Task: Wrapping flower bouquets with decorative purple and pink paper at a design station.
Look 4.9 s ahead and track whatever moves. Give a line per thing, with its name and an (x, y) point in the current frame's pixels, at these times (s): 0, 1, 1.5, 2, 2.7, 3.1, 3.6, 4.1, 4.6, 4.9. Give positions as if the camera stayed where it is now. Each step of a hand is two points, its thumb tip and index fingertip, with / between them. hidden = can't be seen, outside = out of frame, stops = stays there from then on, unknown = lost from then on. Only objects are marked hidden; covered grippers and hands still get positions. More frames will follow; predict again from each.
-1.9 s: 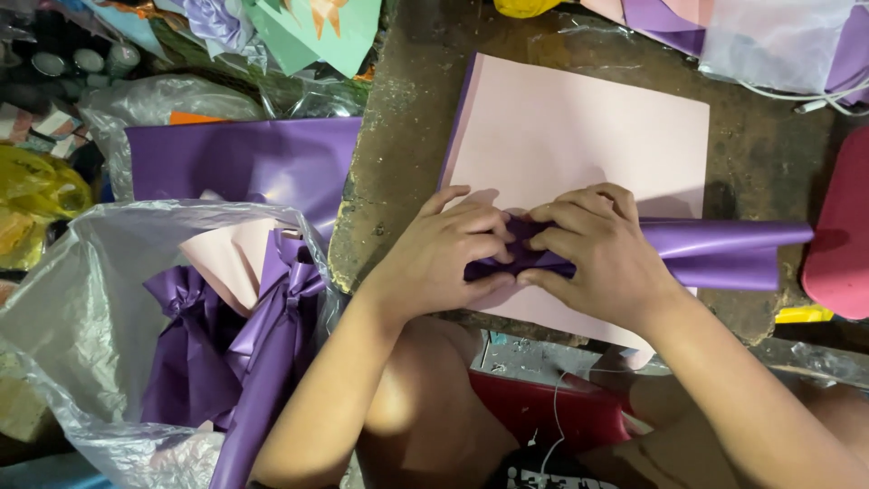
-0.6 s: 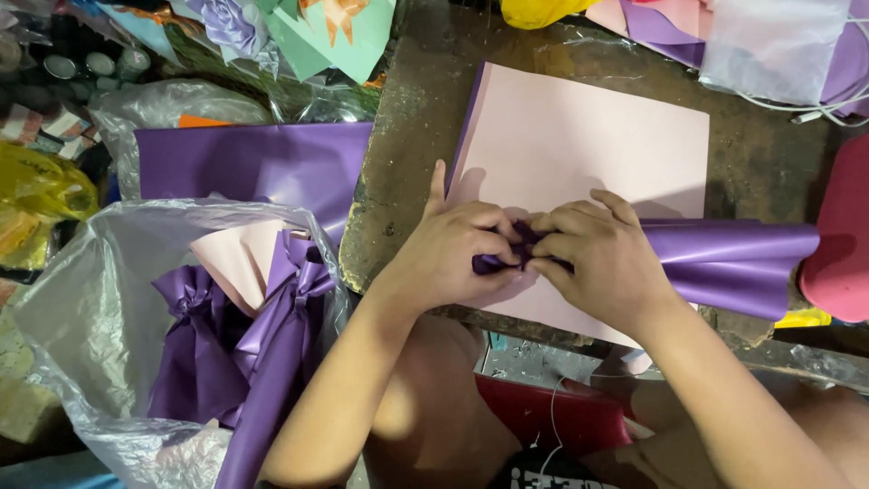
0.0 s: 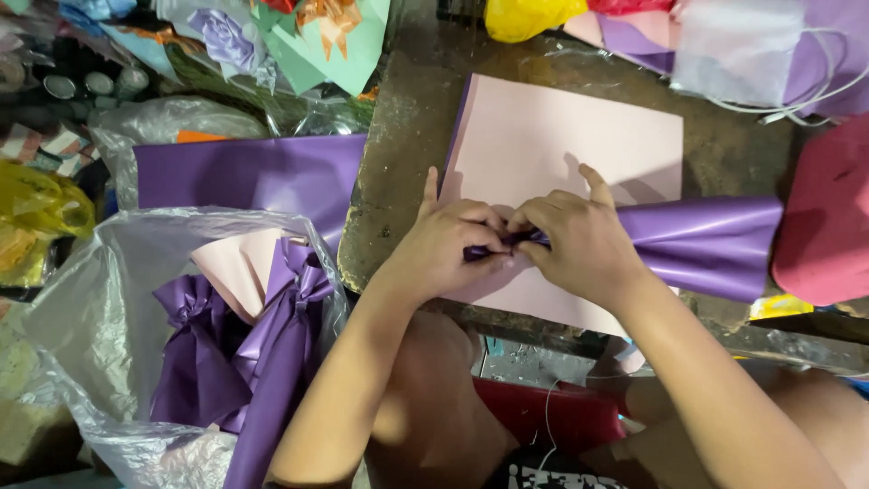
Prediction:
purple and pink pleated wrapping paper: (649, 244) outside outside (732, 475) (752, 441) (732, 425) (707, 403) (688, 391) (687, 391) (700, 406)
left hand: (508, 263)/(501, 255) outside outside (767, 468)/(776, 446) (627, 396)/(619, 393) (575, 362)/(565, 371) (568, 349)/(551, 360) (582, 357)/(562, 355) (573, 374)/(558, 362) (583, 367)/(554, 369)
right hand: (520, 249)/(518, 227) (771, 450)/(743, 375) (782, 387)/(758, 402) (708, 379)/(699, 405) (631, 371)/(630, 359) (607, 367)/(607, 358) (601, 338)/(600, 334) (575, 339)/(584, 332) (588, 344)/(583, 342) (591, 361)/(585, 358)

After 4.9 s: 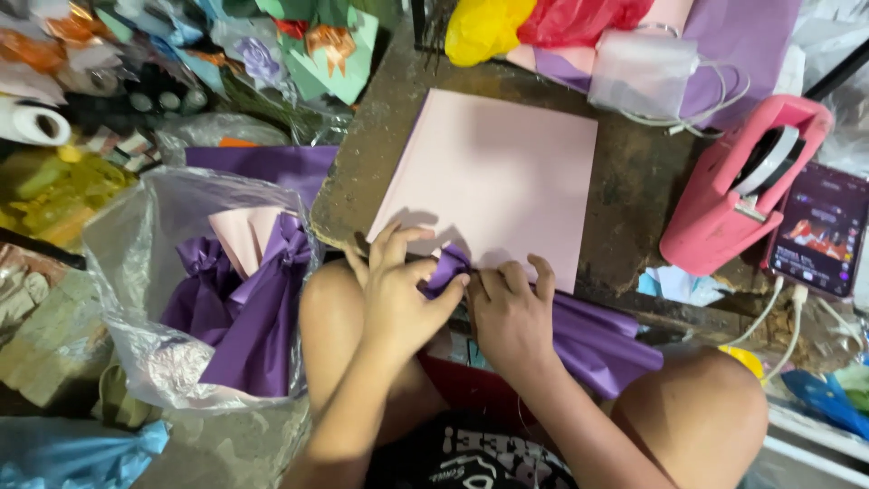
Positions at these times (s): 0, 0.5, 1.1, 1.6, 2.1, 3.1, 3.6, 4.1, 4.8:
left hand: (465, 284)/(443, 284) (472, 293)/(457, 282) (448, 299)/(438, 286) (461, 298)/(445, 281) (462, 299)/(448, 289) (448, 276)/(427, 278) (438, 260)/(441, 252) (449, 271)/(447, 253) (442, 250)/(429, 266)
right hand: (474, 283)/(475, 285) (474, 281)/(478, 284) (491, 278)/(494, 271) (492, 274)/(493, 268) (487, 281)/(490, 276) (464, 286)/(471, 282) (467, 285)/(473, 283) (467, 286)/(474, 285) (463, 289)/(465, 290)

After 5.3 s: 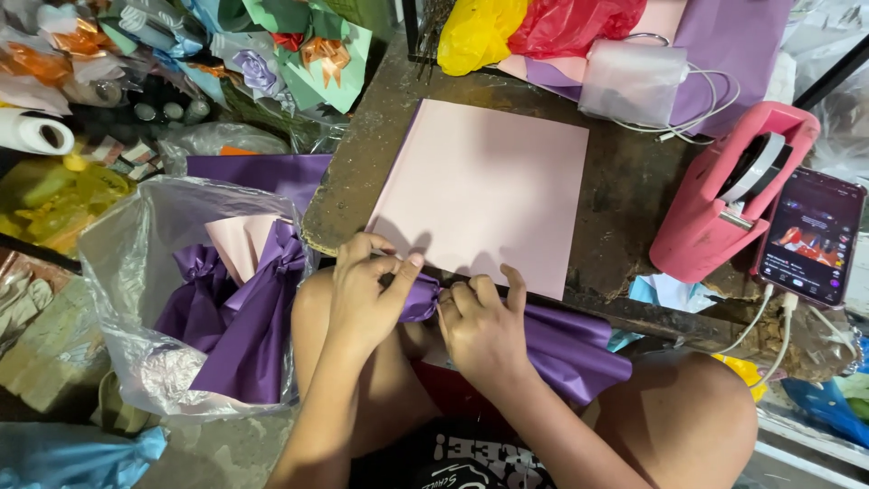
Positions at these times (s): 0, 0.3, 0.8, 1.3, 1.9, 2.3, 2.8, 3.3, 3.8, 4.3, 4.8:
purple and pink pleated wrapping paper: (527, 334) (528, 334) (538, 334) (533, 342) (478, 346) (484, 350) (518, 333) (563, 330) (587, 309) (577, 304) (548, 325)
left hand: (417, 260)/(404, 282) (418, 259)/(414, 284) (432, 288)/(401, 265) (408, 276)/(405, 265) (466, 294)/(460, 292) (461, 296)/(459, 298) (451, 282)/(451, 283) (369, 261)/(366, 261) (416, 284)/(412, 278) (411, 278)/(411, 276) (386, 271)/(388, 266)
right hand: (446, 297)/(448, 300) (446, 297)/(450, 297) (458, 289)/(464, 285) (458, 296)/(464, 295) (467, 297)/(464, 304) (461, 300)/(464, 300) (508, 282)/(513, 295) (583, 260)/(584, 259) (632, 250)/(634, 234) (608, 241)/(624, 275) (555, 252)/(562, 274)

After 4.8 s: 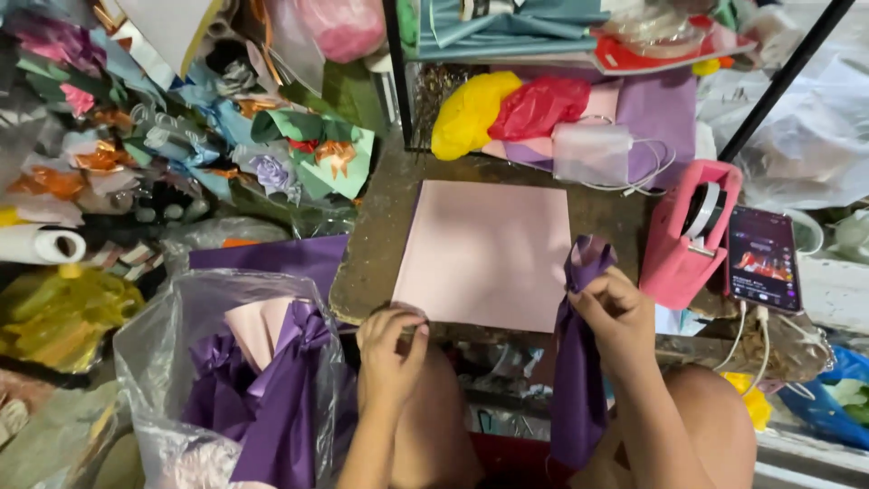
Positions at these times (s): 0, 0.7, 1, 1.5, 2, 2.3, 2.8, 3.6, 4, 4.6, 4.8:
purple and pink pleated wrapping paper: (578, 356) (633, 375) (565, 365) (582, 300) (561, 313) (567, 314) (585, 325) (607, 330) (616, 355) (600, 362) (598, 360)
left hand: (423, 328)/(423, 323) (417, 332)/(419, 337) (418, 331)/(418, 334) (422, 342)/(419, 345) (531, 382)/(528, 379) (494, 333)/(504, 333) (498, 227)/(498, 225) (709, 225)/(698, 200) (736, 221)/(731, 213) (691, 270)/(679, 252) (677, 265)/(689, 245)
right hand: (572, 292)/(582, 308) (626, 375)/(628, 384) (551, 383)/(563, 394) (585, 261)/(597, 278) (562, 249)/(569, 265) (571, 250)/(577, 266) (583, 259)/(588, 280) (602, 305)/(598, 304) (617, 317)/(610, 324) (589, 343)/(582, 269) (593, 334)/(595, 300)

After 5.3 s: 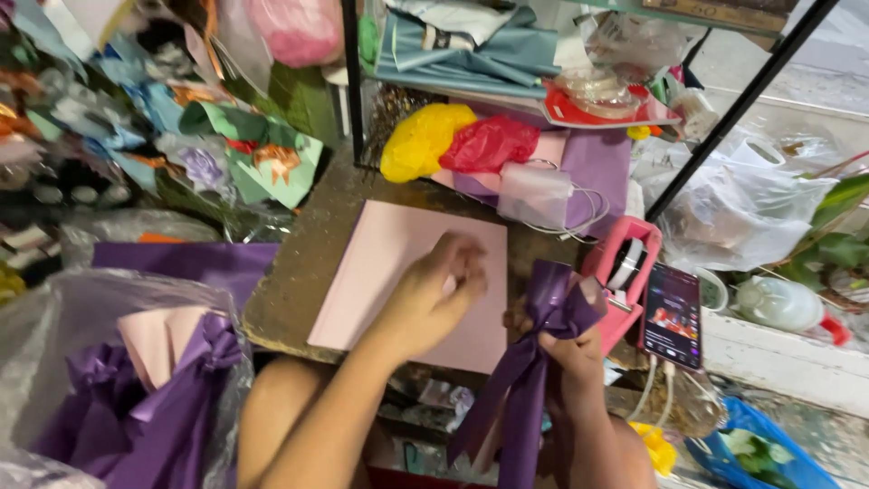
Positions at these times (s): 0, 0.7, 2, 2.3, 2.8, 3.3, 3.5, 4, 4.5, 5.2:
purple and pink pleated wrapping paper: (527, 374) (474, 365) (475, 366) (478, 358) (471, 359) (476, 361) (477, 361) (474, 354) (444, 363) (444, 365)
left hand: (480, 280)/(477, 257) (467, 333)/(466, 309) (462, 324)/(456, 313) (468, 310)/(464, 300) (470, 305)/(466, 293) (469, 303)/(470, 305) (472, 305)/(474, 308) (476, 309)/(481, 303) (457, 290)/(475, 289) (470, 295)/(482, 301)
right hand: (541, 337)/(534, 321) (495, 332)/(491, 325) (488, 326)/(499, 343) (503, 328)/(514, 330) (494, 316)/(498, 306) (495, 317)/(504, 316) (493, 318)/(504, 317) (502, 314)/(505, 306) (496, 313)/(507, 309) (511, 310)/(519, 316)

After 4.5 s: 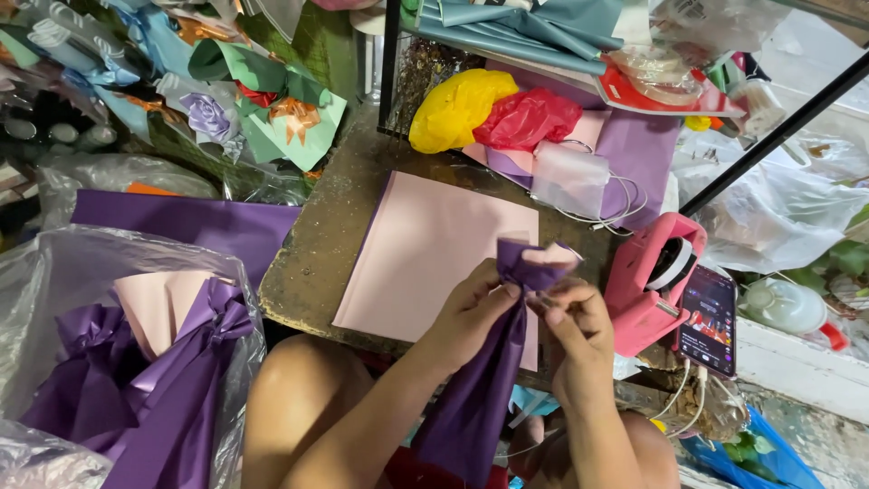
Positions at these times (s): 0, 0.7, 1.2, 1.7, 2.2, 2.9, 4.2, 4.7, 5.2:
purple and pink pleated wrapping paper: (492, 360) (489, 360) (508, 350) (497, 343) (494, 343) (497, 342) (517, 357) stops
left hand: (517, 286)/(531, 284) (528, 290)/(537, 297) (537, 297)/(529, 307) (528, 292)/(519, 297) (525, 289)/(515, 291) (527, 297)/(535, 290) (540, 304)/(541, 301) (552, 304)/(551, 304) (547, 300)/(504, 256)
right hand: (550, 310)/(560, 306) (561, 307)/(569, 313) (547, 322)/(556, 344) (534, 309)/(539, 319) (533, 303)/(538, 308) (551, 314)/(544, 303) (543, 305)/(542, 305) (550, 305)/(552, 307) (524, 314)/(547, 300)

